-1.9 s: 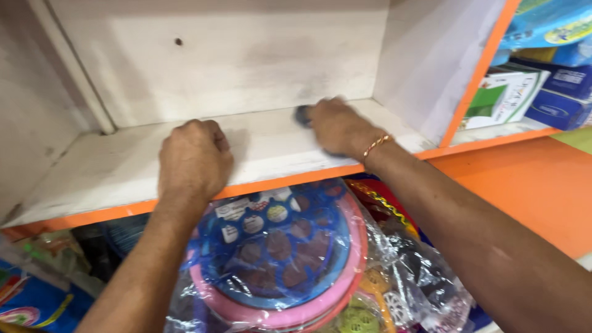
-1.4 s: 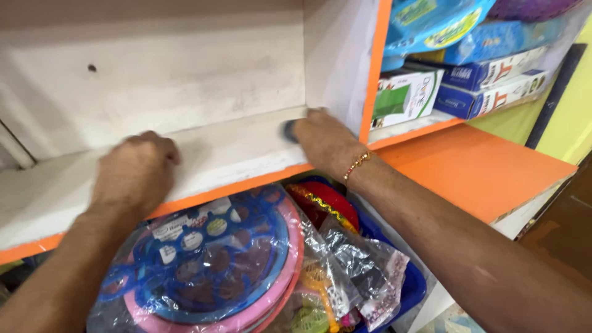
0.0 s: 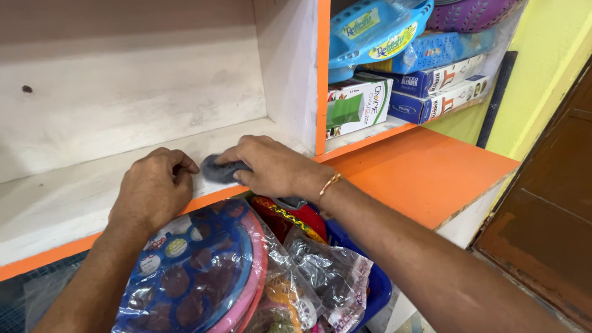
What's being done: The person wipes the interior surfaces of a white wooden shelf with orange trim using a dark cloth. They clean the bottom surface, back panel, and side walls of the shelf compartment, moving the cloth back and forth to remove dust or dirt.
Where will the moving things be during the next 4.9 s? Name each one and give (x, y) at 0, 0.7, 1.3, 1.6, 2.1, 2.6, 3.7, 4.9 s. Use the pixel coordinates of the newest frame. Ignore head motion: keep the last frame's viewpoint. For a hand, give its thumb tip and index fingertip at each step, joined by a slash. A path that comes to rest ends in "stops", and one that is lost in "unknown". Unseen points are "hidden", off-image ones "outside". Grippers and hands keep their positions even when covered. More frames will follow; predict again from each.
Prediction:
dark gray cloth: (222, 169) (213, 158) (252, 151) (231, 191) (231, 177) (229, 164) (168, 148) (190, 166)
left hand: (181, 176)/(191, 172) (187, 174)/(189, 176) (183, 177)/(188, 179) (185, 175)/(188, 178) (182, 178)/(187, 181) (182, 175)/(183, 162) (207, 156)/(184, 141) (157, 175)/(169, 152)
right hand: (244, 176)/(225, 162) (233, 171)/(222, 157) (247, 153)/(232, 136) (217, 168)/(204, 154) (216, 164)/(206, 152) (238, 130)/(239, 134) (276, 121)/(267, 108) (202, 160)/(213, 155)

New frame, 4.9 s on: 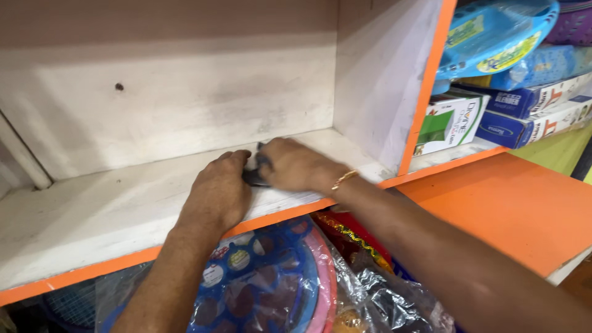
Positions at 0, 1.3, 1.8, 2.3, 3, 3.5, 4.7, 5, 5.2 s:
dark gray cloth: (256, 170) (284, 180) (259, 164) (263, 154) (328, 143) (333, 144) (311, 134) (269, 167) (273, 161)
left hand: (235, 178)/(244, 156) (233, 178)/(244, 162) (231, 179)/(240, 163) (235, 181)/(243, 163) (240, 182)/(248, 171) (233, 181)/(243, 171) (225, 182)/(225, 142) (227, 158)/(213, 130) (282, 145)/(269, 133)
right hand: (272, 165)/(280, 161) (284, 172)/(274, 154) (269, 169)/(265, 156) (288, 162)/(265, 152) (346, 155)/(335, 148) (331, 143)/(335, 152) (293, 154)/(297, 156) (305, 139)/(296, 130) (328, 149)/(313, 123)

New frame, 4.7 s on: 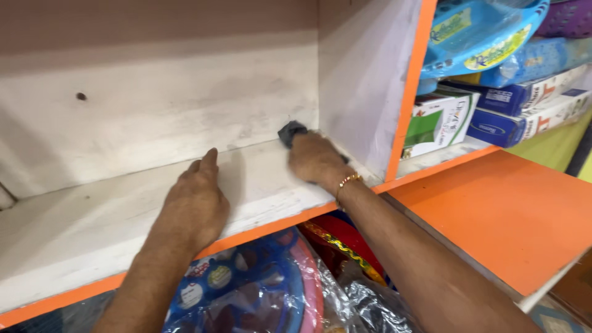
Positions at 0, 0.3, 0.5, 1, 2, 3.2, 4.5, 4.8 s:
dark gray cloth: (295, 136) (253, 172) (257, 165) (275, 23) (299, 83) (218, 61) (183, 118) (163, 127)
left hand: (206, 190)/(205, 149) (206, 166)/(191, 138) (261, 151)/(250, 137) (253, 67)/(277, 29) (277, 122)/(291, 113) (133, 182)/(147, 129) (144, 180)/(151, 132) (146, 182)/(159, 156)
right hand: (277, 158)/(283, 159) (287, 141)/(280, 132) (313, 150)/(297, 125) (313, 138)/(310, 96) (323, 141)/(325, 93) (247, 76)/(233, 58) (201, 108)/(178, 97) (177, 119)/(165, 118)

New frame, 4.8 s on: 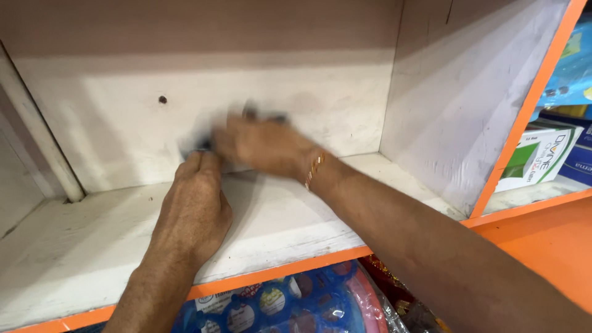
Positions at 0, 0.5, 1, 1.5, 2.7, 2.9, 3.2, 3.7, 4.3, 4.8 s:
dark gray cloth: (217, 141) (286, 160) (274, 154) (327, 151) outside (240, 139) (190, 7) (155, 26) (225, 41) (286, 7)
left hand: (204, 196)/(217, 171) (205, 204)/(228, 173) (200, 199)/(220, 168) (203, 214)/(207, 181) (151, 84)/(152, 39) (199, 153)/(240, 140) (185, 94)/(189, 65) (140, 119)/(153, 88) (207, 111)/(236, 62) (264, 73)/(281, 28)
right hand: (236, 135)/(225, 133) (308, 132)/(296, 125) (279, 171)/(281, 155) (341, 155)/(338, 148) (270, 124)/(246, 97) (269, 121)/(254, 87) (271, 124)/(246, 84) (266, 130)/(232, 99) (268, 142)/(251, 138) (265, 149)/(256, 152)

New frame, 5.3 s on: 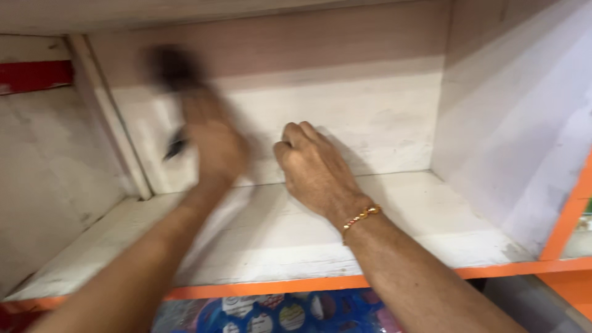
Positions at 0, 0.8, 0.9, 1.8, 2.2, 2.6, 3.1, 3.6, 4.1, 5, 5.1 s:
dark gray cloth: (174, 74) (146, 134) (124, 156) (187, 142) (144, 146) (104, 94) (130, 144) (82, 108) (176, 193) (292, 195) (240, 211)
left hand: (234, 138)/(230, 88) (183, 186)/(176, 150) (175, 179)/(150, 151) (116, 226)/(121, 182) (109, 235)/(105, 177) (98, 224)/(106, 184) (106, 220)/(104, 186) (102, 224)/(98, 186) (98, 211)/(83, 182) (217, 226)/(217, 172) (226, 228)/(217, 172)
right hand: (293, 161)/(287, 165) (284, 156)/(280, 165) (281, 154)/(279, 165) (202, 158)/(164, 145) (137, 129)/(135, 116) (92, 104)/(69, 88) (113, 133)/(97, 118) (84, 141)/(83, 141) (128, 189)/(135, 188) (300, 218)/(302, 221) (261, 238)/(258, 233)

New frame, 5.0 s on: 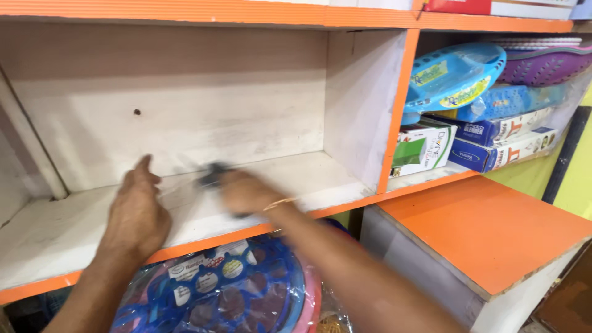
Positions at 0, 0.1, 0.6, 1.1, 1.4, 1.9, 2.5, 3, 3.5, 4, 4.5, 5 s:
dark gray cloth: (218, 180) (168, 198) (271, 173) (309, 197) (150, 219) (225, 189) (302, 158) (301, 174) (269, 203) (330, 203) (303, 190) (153, 89)
left hand: (151, 204)/(147, 157) (160, 206)/(147, 156) (154, 208)/(163, 171) (150, 208)/(158, 170) (101, 183)/(108, 135) (69, 172)/(72, 120) (176, 194)/(184, 159) (184, 193)/(187, 177) (185, 196)/(190, 185) (189, 198)/(193, 189) (194, 205)/(200, 202) (147, 106)/(156, 93)
right hand: (227, 195)/(230, 200) (193, 216)/(189, 214) (280, 197)/(280, 192) (310, 214)/(306, 196) (177, 234)/(176, 232) (39, 249)/(36, 235) (314, 163)/(309, 166) (306, 134)/(309, 127) (262, 193)/(258, 193) (331, 179)/(322, 172) (293, 173)/(302, 193) (207, 109)/(177, 77)

